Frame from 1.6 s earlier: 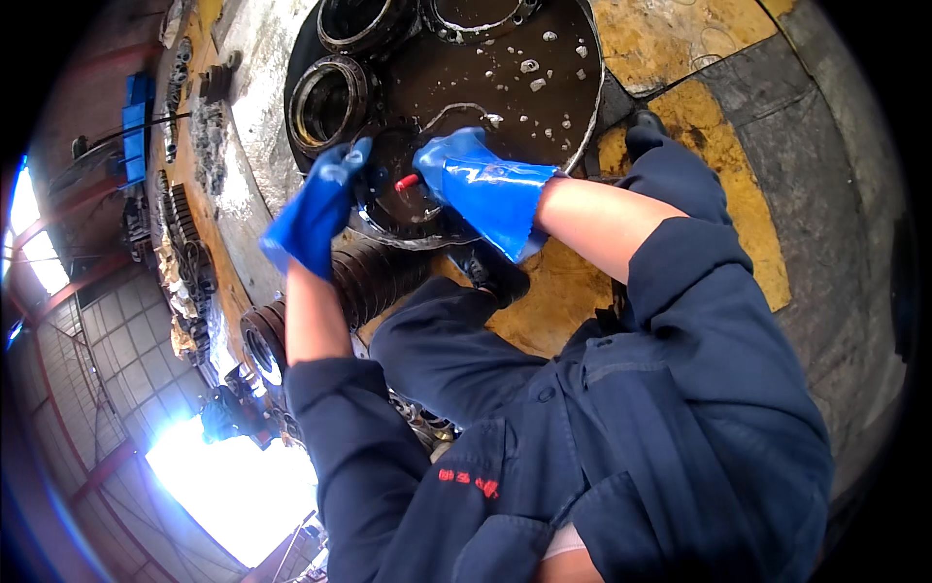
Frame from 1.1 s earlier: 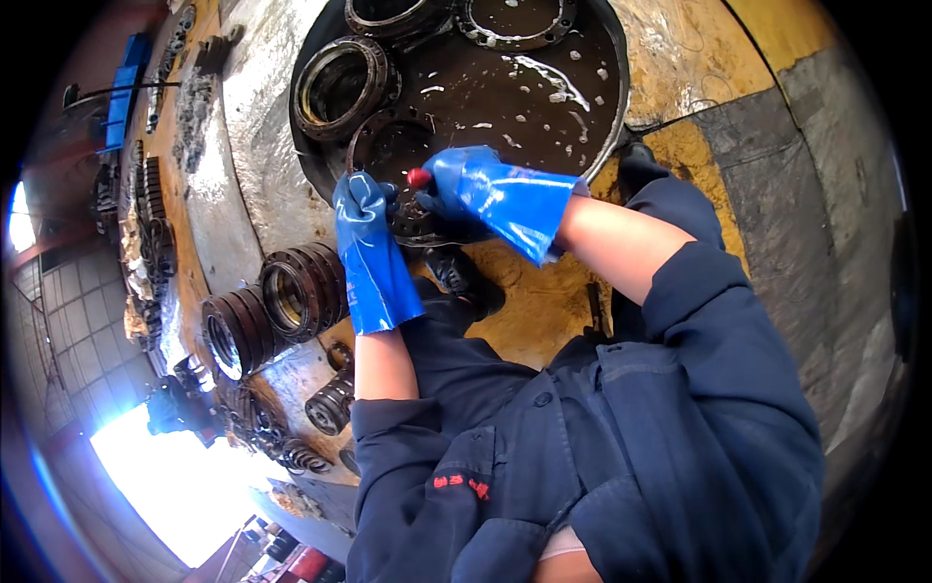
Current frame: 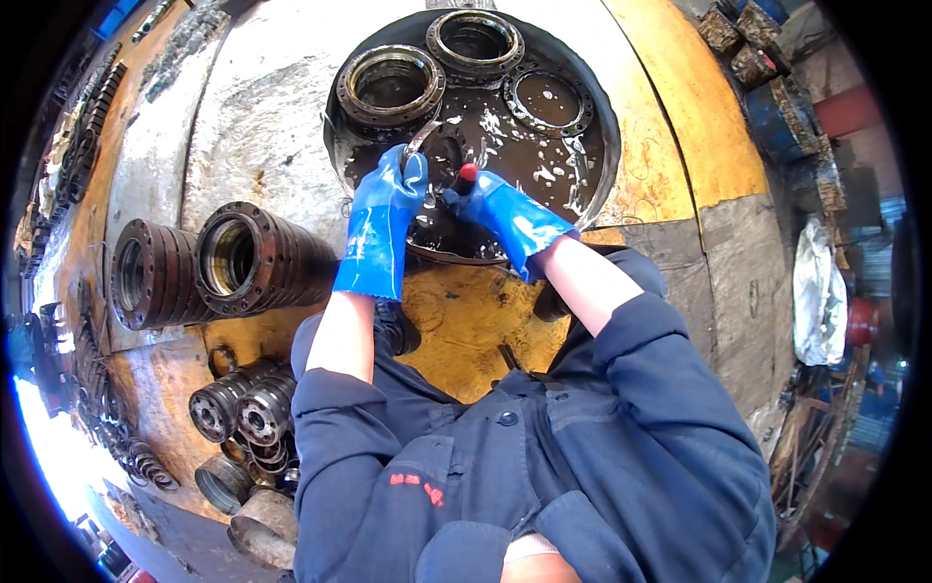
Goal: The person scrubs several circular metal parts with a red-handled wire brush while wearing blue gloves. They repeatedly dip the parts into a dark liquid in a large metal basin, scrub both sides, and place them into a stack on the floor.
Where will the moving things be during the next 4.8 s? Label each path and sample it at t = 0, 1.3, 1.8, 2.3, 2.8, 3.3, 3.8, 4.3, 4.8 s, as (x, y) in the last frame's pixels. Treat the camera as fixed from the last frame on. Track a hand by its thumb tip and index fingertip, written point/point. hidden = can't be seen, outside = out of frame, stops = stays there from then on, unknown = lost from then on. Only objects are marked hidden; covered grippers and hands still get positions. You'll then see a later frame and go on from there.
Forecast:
red-tipped brush: (460, 188) (450, 171) (439, 173) (464, 190) (451, 143) (458, 232) (454, 127) (471, 186) (446, 200)
flanged metal ring with bolt holes: (434, 173) hidden hidden hidden hidden hidden hidden hidden (418, 184)
right hand: (444, 199)/(454, 193) (447, 175)/(451, 164) (444, 182)/(420, 164) (441, 198)/(444, 195) (437, 160)/(430, 156) (452, 238)/(444, 228) (448, 134)/(442, 118) (471, 184)/(468, 191) (435, 186)/(421, 192)

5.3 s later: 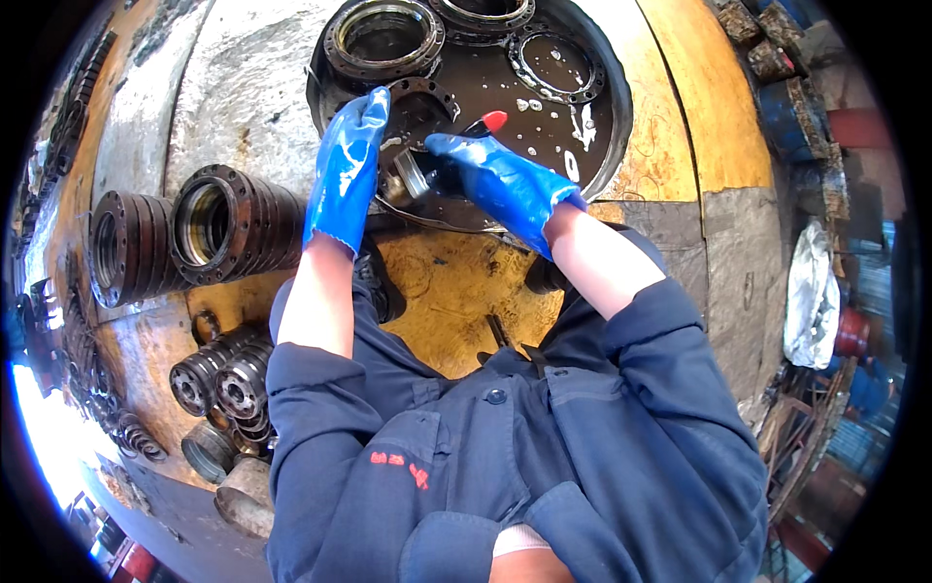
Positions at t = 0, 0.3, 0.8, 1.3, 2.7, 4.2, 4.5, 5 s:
red-tipped brush: (441, 156) (444, 167) (482, 145) (418, 166) (472, 150) (441, 135) (487, 111) (482, 120)
left hand: (396, 103)/(381, 104) (402, 118)/(381, 105) (398, 113)/(375, 101) (429, 99)/(408, 103) (389, 138)/(371, 130) (431, 112)/(413, 115) (412, 128)/(405, 107) (385, 145)/(383, 142)
right hand: (438, 139)/(431, 150) (437, 172)/(445, 166) (478, 149)/(450, 153) (418, 178)/(422, 177) (464, 165)/(442, 166) (439, 147)/(441, 140) (481, 128)/(485, 123) (475, 144)/(473, 143)

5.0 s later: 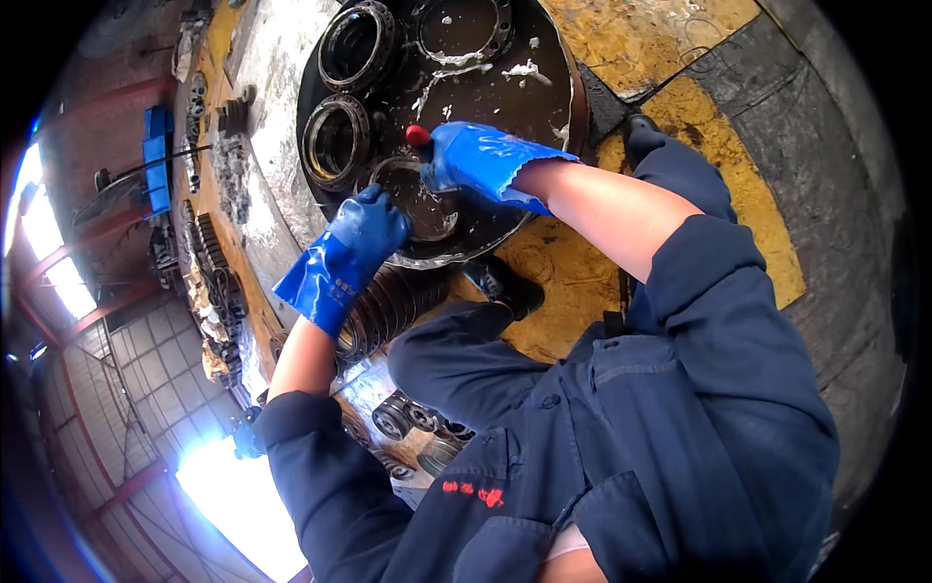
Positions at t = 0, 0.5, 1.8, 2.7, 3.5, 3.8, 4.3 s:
red-tipped brush: (431, 152) (452, 151) (425, 119) (464, 233) (389, 202) (364, 137) (454, 116)
flanged metal ring with bolt holes: (412, 200) (414, 199) (419, 192) (416, 200) (417, 197) (421, 199) (427, 187)
left hand: (390, 224)/(389, 222) (341, 212)/(376, 195) (345, 208)/(389, 184) (344, 203)/(390, 183) (337, 203)/(386, 177) (341, 202)/(388, 173) (344, 195)/(395, 167)
right hand: (437, 179)/(447, 169) (443, 170)/(460, 160) (404, 128)/(423, 127) (472, 241)/(449, 239) (384, 226)/(386, 216) (349, 156)/(366, 142) (433, 124)/(458, 121)

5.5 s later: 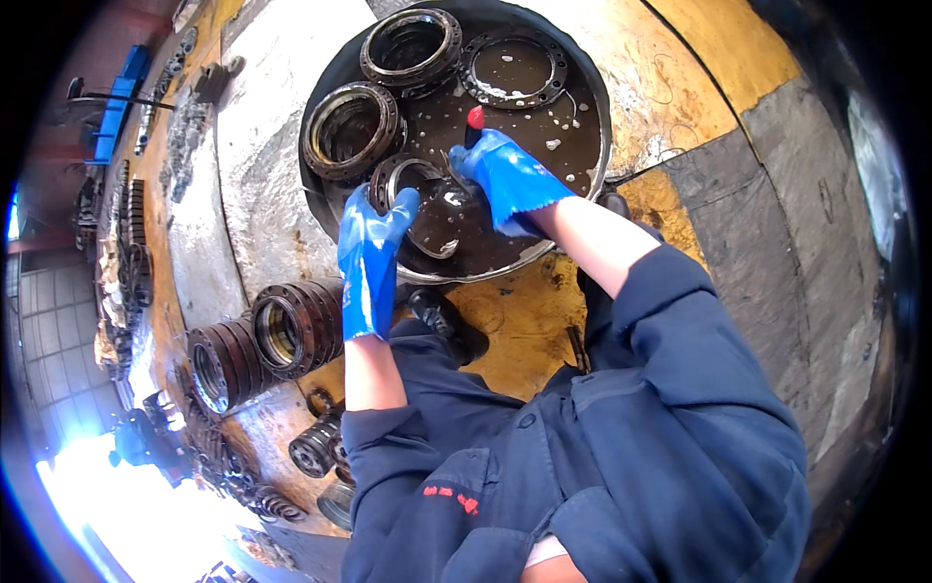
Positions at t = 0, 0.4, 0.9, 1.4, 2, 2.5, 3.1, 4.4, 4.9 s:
red-tipped brush: (469, 150) (486, 144) (465, 124) (426, 140) (424, 149) (453, 141) (467, 121) (408, 158) (462, 137)
flanged metal ring with bolt holes: (415, 207) (411, 220) (416, 205) (403, 218) (395, 216) (396, 218) (401, 215) (391, 219) (403, 211)
left hand: (412, 192)/(379, 185) (411, 178)/(399, 173) (420, 227)/(406, 206) (409, 238)/(393, 217) (388, 233)/(374, 208) (383, 229)/(358, 201) (388, 202)/(372, 178) (401, 233)/(388, 214) (404, 236)/(387, 213)
right hand: (453, 156)/(468, 158) (474, 164)/(485, 157) (438, 134)/(432, 141) (404, 140)/(404, 145) (409, 151)/(402, 166) (443, 132)/(433, 149) (450, 118)/(454, 130) (394, 167)/(393, 169) (452, 131)/(453, 133)

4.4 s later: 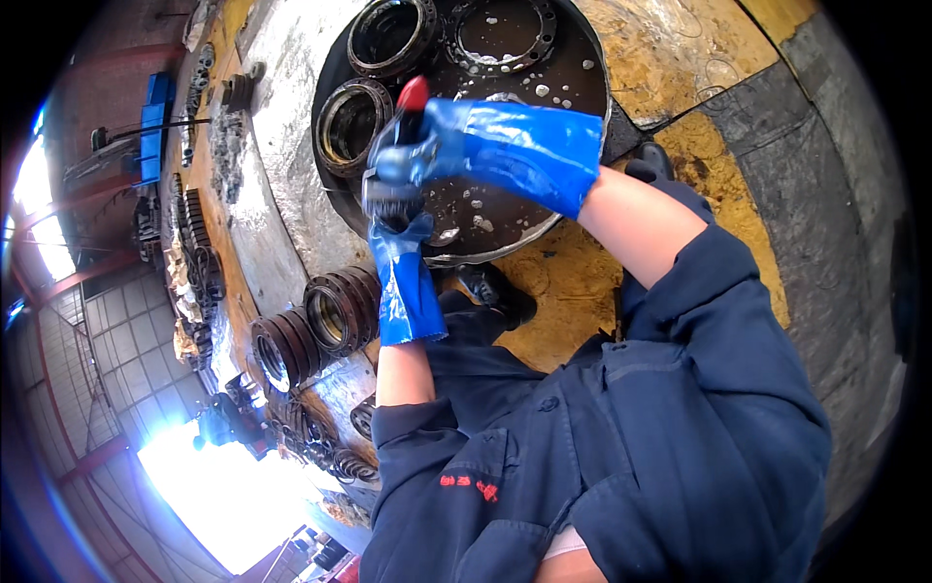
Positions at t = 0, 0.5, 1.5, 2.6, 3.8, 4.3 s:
red-tipped brush: (400, 150) (464, 111) (391, 169) (389, 155) (391, 141) (469, 111)
right hand: (385, 164)/(391, 162) (449, 108)/(457, 107) (373, 169)/(391, 171) (373, 157)/(388, 155) (370, 149)/(375, 149) (454, 101)/(468, 108)

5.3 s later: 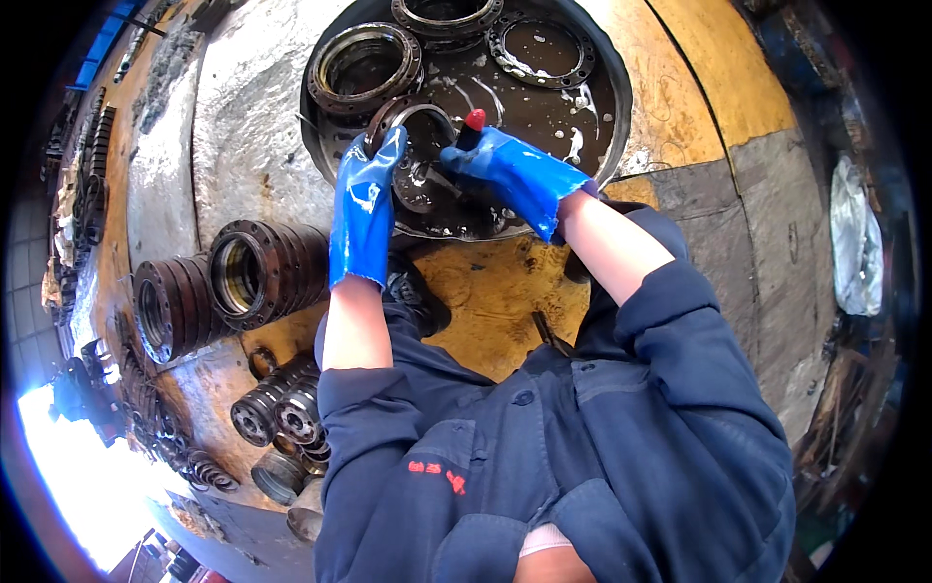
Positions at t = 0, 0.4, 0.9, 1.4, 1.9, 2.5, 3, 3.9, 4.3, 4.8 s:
red-tipped brush: (462, 150) (444, 134) (442, 167) (410, 130) (492, 119) (422, 154) (474, 190) (486, 154) (511, 117) (468, 144)
flanged metal ring with bolt holes: (412, 153) (414, 153) (410, 154) (405, 154) (409, 156) (407, 154) (414, 155) (364, 144) (393, 152) (423, 155)
left hand: (401, 133)/(399, 126) (385, 144)/(378, 132) (363, 131)/(379, 130) (358, 129)/(376, 126) (362, 131)/(378, 128) (386, 130)/(378, 116) (386, 134)/(400, 143) (290, 136)/(321, 137) (350, 133)/(370, 139) (422, 195)/(421, 198)
right hand: (441, 157)/(451, 152) (441, 115)/(434, 122) (448, 175)/(446, 162) (403, 145)/(394, 135) (492, 122)/(489, 122) (415, 161)/(406, 148) (473, 192)/(461, 180) (483, 140)/(470, 144) (494, 113)/(495, 126) (458, 157)/(452, 138)

